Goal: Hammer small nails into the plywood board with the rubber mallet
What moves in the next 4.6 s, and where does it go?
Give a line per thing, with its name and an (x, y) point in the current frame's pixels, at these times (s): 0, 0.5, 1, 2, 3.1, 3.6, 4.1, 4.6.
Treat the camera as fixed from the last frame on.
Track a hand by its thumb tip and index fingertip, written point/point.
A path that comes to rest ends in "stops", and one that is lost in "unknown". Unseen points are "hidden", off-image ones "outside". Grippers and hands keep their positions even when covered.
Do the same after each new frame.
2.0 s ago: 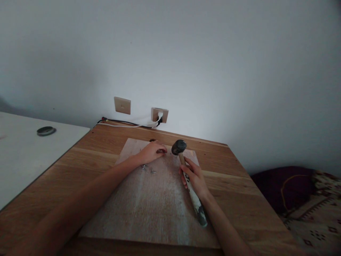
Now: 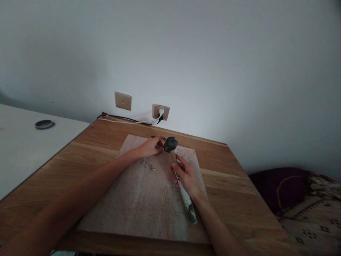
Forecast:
rubber mallet with white handle: (180, 181) (182, 182) (182, 181) (174, 174) (169, 180) (175, 176) (173, 178) (172, 178)
left hand: (160, 150)/(165, 142) (149, 169)/(154, 170) (155, 147)/(160, 146) (156, 150)/(161, 146) (152, 149)/(158, 143) (155, 176)/(157, 179) (152, 145)/(153, 145) (151, 148)/(153, 148)
right hand: (171, 163)/(168, 154) (171, 163)/(169, 154) (173, 163)/(170, 154) (168, 152)/(166, 152) (160, 158)/(159, 157) (172, 153)/(172, 158) (169, 155)/(168, 156) (168, 155)/(167, 155)

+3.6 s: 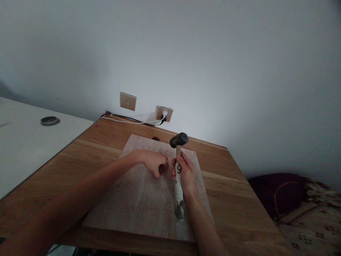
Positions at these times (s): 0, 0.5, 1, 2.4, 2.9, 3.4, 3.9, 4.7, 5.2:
rubber mallet with white handle: (178, 177) (175, 179) (175, 178) (169, 177) (169, 177) (169, 177) (169, 178) (170, 173) (160, 174)
left hand: (157, 176)/(160, 179) (155, 146)/(155, 146) (153, 148)/(156, 148) (146, 163)/(148, 162) (146, 146)/(147, 149) (148, 148)/(151, 151) (146, 148)/(151, 146) (149, 149)/(152, 147) (151, 149)/(154, 141)
right hand: (176, 155)/(175, 159) (173, 156)/(171, 157) (172, 156)/(170, 156) (163, 161)/(161, 151) (164, 160)/(161, 151) (164, 160)/(162, 151) (163, 160)/(161, 150) (164, 153)/(161, 150) (154, 156)/(152, 148)

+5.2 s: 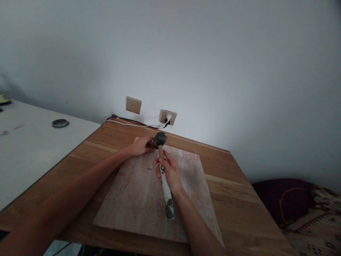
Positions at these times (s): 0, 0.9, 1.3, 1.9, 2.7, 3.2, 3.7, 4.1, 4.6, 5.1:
rubber mallet with white handle: (164, 176) (167, 177) (167, 178) (161, 177) (168, 190) (165, 193) (181, 204) stops
plywood board: (161, 187) (161, 187) (161, 187) (161, 187) (161, 187) (161, 187) (193, 195) (226, 198) (198, 198) (165, 200)
left hand: (155, 151)/(158, 144) (142, 150)/(144, 152) (146, 149)/(148, 153) (148, 150)/(153, 145) (152, 141)/(152, 133) (127, 181)/(131, 172) (166, 201)/(166, 184) (218, 229)/(216, 207) (165, 219)/(166, 204) (131, 207)/(138, 194)
right hand: (159, 159)/(157, 150) (163, 158)/(162, 157) (161, 159)/(160, 156) (156, 158)/(155, 151) (163, 170)/(161, 165) (168, 182)/(169, 180) (220, 223)/(216, 207) (275, 247)/(262, 227) (244, 253)/(239, 235) (171, 216)/(164, 202)

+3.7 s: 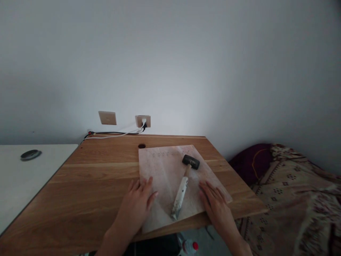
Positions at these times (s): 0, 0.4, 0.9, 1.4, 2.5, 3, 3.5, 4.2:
plywood board: (177, 181) (206, 175) (182, 182) (153, 193) stops
left hand: (154, 194)/(153, 180) (198, 200)/(195, 184) (155, 207)/(155, 196) (123, 209)/(128, 196) (134, 146)/(133, 147) (138, 160)/(138, 162) (143, 154)/(141, 158) (146, 157)/(143, 161)
right hand: (202, 196)/(198, 185) (244, 199)/(236, 188) (221, 211)/(216, 200) (160, 204)/(152, 195) (174, 144)/(169, 148) (166, 153)/(166, 157) (159, 150)/(162, 153) (161, 149)/(161, 152)

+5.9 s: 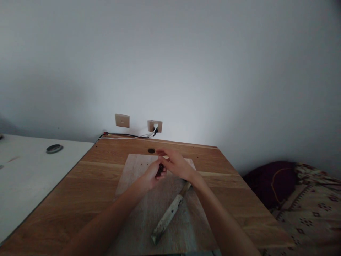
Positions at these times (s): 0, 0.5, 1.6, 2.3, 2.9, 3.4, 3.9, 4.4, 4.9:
rubber mallet with white handle: (177, 201) (177, 201) (177, 201) (177, 201) (177, 201) (184, 211) (208, 212) stops
plywood board: (160, 201) (160, 201) (114, 188) (155, 198) (160, 199) stops
bunch of small nails: (160, 169) (161, 175) stops
left hand: (164, 160)/(166, 166) (165, 178)/(165, 179) (64, 214)/(77, 204) (125, 207)/(129, 200) (155, 186)/(158, 185) (153, 198)/(155, 200) (156, 192)/(159, 197) (179, 165)/(181, 165) (181, 166)/(183, 166)
right hand: (161, 158)/(155, 153) (196, 187)/(192, 180) (153, 215)/(150, 195) (184, 210)/(181, 195) (191, 204)/(192, 198) (181, 195)/(182, 198) (198, 193)/(197, 183) (198, 193)/(195, 186) (197, 193)/(195, 187)

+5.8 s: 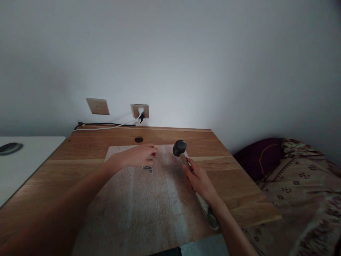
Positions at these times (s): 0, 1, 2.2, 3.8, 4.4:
rubber mallet with white handle: (195, 185) (198, 188) (187, 184) hidden (183, 185)
left hand: (152, 160)/(155, 160) (163, 154)/(168, 155) (148, 168)/(151, 168) (158, 155)/(162, 152) (154, 166)/(159, 161)
right hand: (182, 165)/(180, 163) (188, 167)/(185, 171) (174, 167)/(172, 166) unknown

